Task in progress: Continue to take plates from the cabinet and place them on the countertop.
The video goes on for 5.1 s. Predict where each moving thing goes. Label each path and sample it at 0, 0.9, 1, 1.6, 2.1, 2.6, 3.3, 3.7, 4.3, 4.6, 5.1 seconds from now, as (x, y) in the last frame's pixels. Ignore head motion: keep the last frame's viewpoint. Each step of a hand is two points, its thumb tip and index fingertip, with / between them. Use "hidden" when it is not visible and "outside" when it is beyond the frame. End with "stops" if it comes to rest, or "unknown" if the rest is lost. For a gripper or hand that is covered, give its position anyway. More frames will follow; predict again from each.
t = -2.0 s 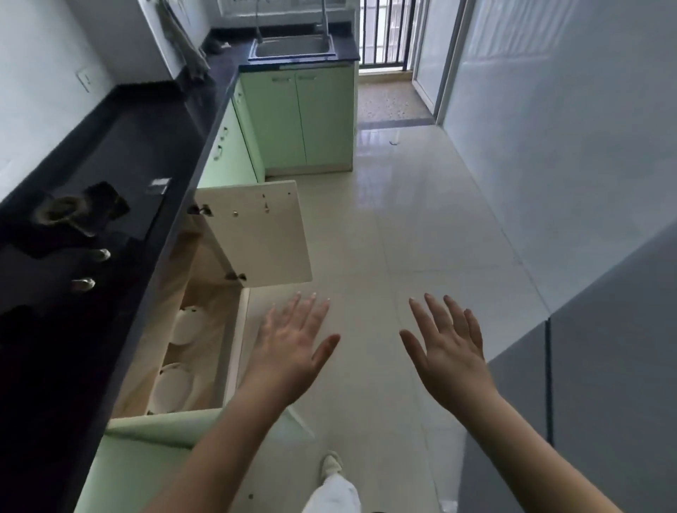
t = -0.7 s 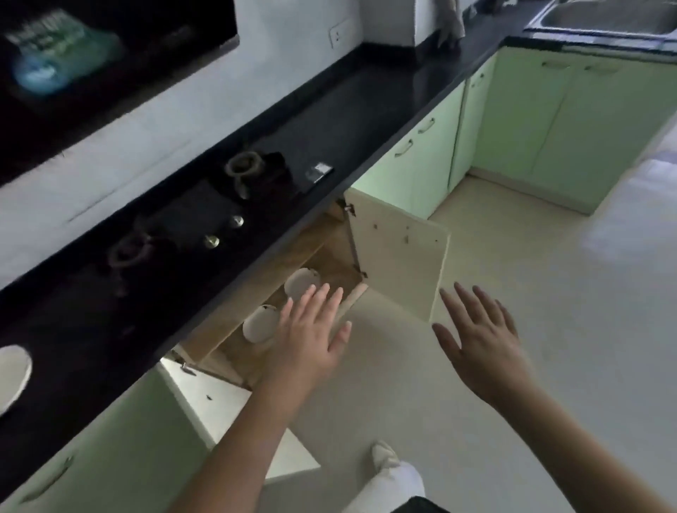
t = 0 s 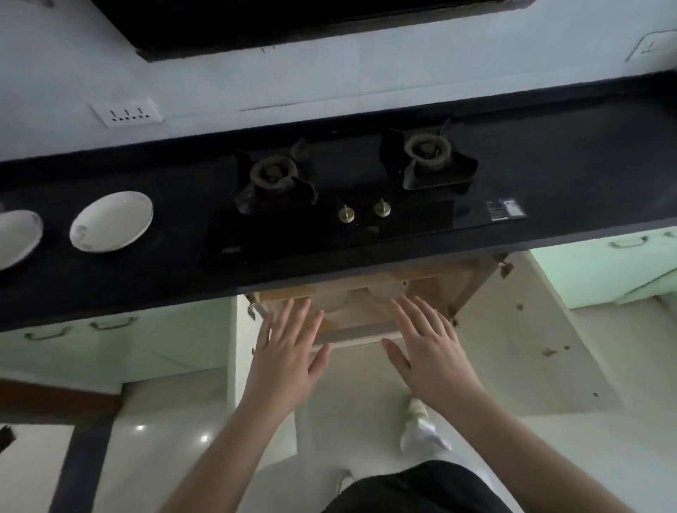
white plate with patterned rim: (327, 299) (327, 299) (327, 299) (327, 299) (326, 298) (328, 296) (330, 304) (333, 307) (350, 334) (354, 353) (399, 376)
left hand: (328, 343)/(317, 316) (329, 318)/(318, 312) (328, 318)/(317, 312) (325, 316)/(317, 303) (322, 309)/(313, 296) (314, 307)/(311, 303) (316, 315)/(313, 310) (319, 318)/(313, 305) (330, 348)/(328, 332) (328, 371)/(326, 346) (348, 391)/(342, 353)
right hand: (383, 338)/(393, 298) (344, 318)/(341, 298) (344, 318)/(341, 300) (341, 315)/(337, 299) (341, 304)/(338, 291) (346, 289)/(347, 287) (342, 302)/(341, 301) (350, 310)/(345, 300) (374, 332)/(373, 328) (387, 352)/(385, 345) (456, 375)/(450, 364)

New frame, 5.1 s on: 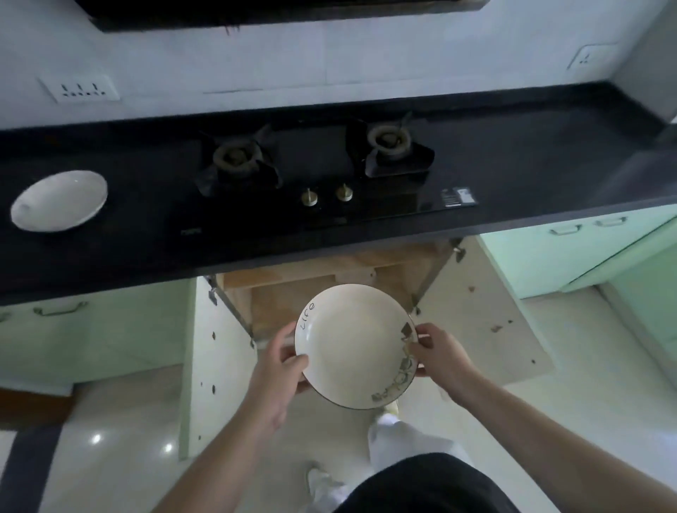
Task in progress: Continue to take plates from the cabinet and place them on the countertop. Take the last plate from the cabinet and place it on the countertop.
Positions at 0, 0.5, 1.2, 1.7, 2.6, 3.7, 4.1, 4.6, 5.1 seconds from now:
white plate with patterned rim: (355, 346) (531, 339) outside outside (659, 162) (521, 153) (515, 154) stops
left hand: (305, 359)/(301, 323) (464, 336)/(468, 295) outside outside (621, 168)/(619, 149) (492, 155)/(487, 146) (487, 156)/(484, 147) (488, 155)/(481, 148) (497, 158)/(482, 158)
right hand: (411, 346)/(407, 337) (619, 350)/(603, 338) outside outside outside (551, 145)/(545, 143) (545, 147)/(539, 144) (545, 149)/(538, 146) (577, 149)/(568, 153)

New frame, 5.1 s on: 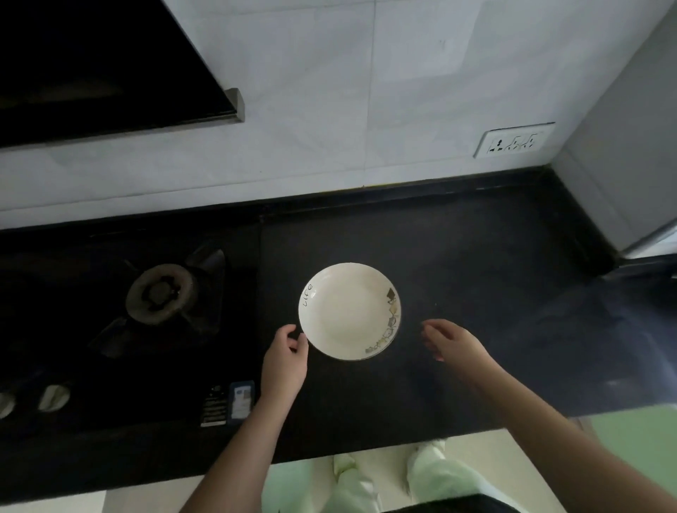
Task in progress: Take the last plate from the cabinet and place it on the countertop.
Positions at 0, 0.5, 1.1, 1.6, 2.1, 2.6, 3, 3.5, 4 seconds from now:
left hand: (303, 334)/(291, 324) (374, 440)/(351, 408) outside outside unknown
right hand: (425, 328)/(421, 323) (476, 434)/(467, 398) outside outside outside outside outside outside outside

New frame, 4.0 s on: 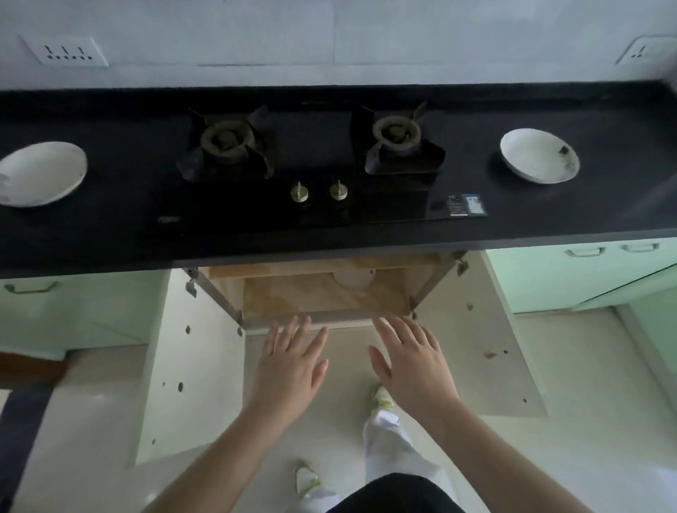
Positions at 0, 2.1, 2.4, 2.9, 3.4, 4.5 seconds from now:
white plate with patterned rim: (354, 277) (354, 274) (353, 279) (355, 295) (349, 334) (472, 476)
left hand: (325, 357)/(319, 330) (329, 279)/(329, 277) (334, 279)/(338, 283) (336, 297)/(341, 299) (316, 339)/(325, 341) (394, 474)/(397, 444)
right hand: (371, 347)/(377, 322) (367, 278)/(369, 272) (369, 280)/(368, 276) (370, 299)/(369, 289) (371, 346)/(371, 334) outside/(503, 482)

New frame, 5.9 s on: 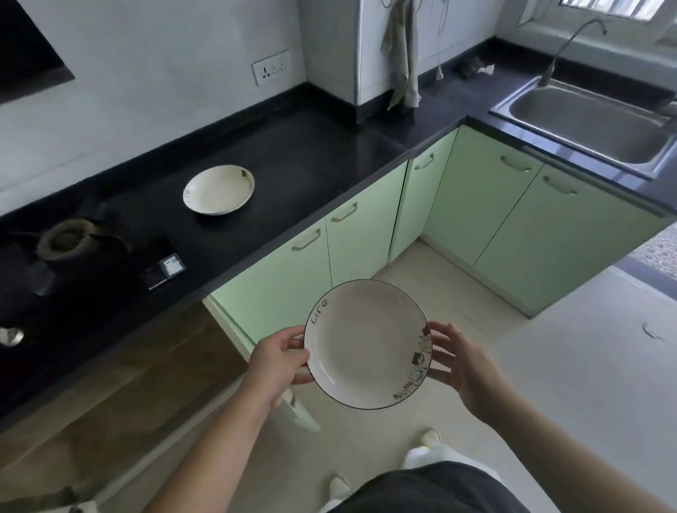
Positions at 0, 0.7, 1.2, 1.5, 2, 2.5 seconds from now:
white plate with patterned rim: (367, 344) (394, 225) (334, 181) (320, 157) (314, 144) (306, 142)
left hand: (307, 355)/(316, 331) (337, 224)/(350, 221) (276, 188)/(295, 184) (274, 157)/(289, 154) (271, 147)/(280, 157) (266, 147)/(274, 158)
right hand: (444, 324)/(419, 327) (452, 201)/(431, 208) (378, 152)/(363, 163) (362, 137)/(349, 147) (339, 129)/(333, 130) (326, 129)/(321, 128)

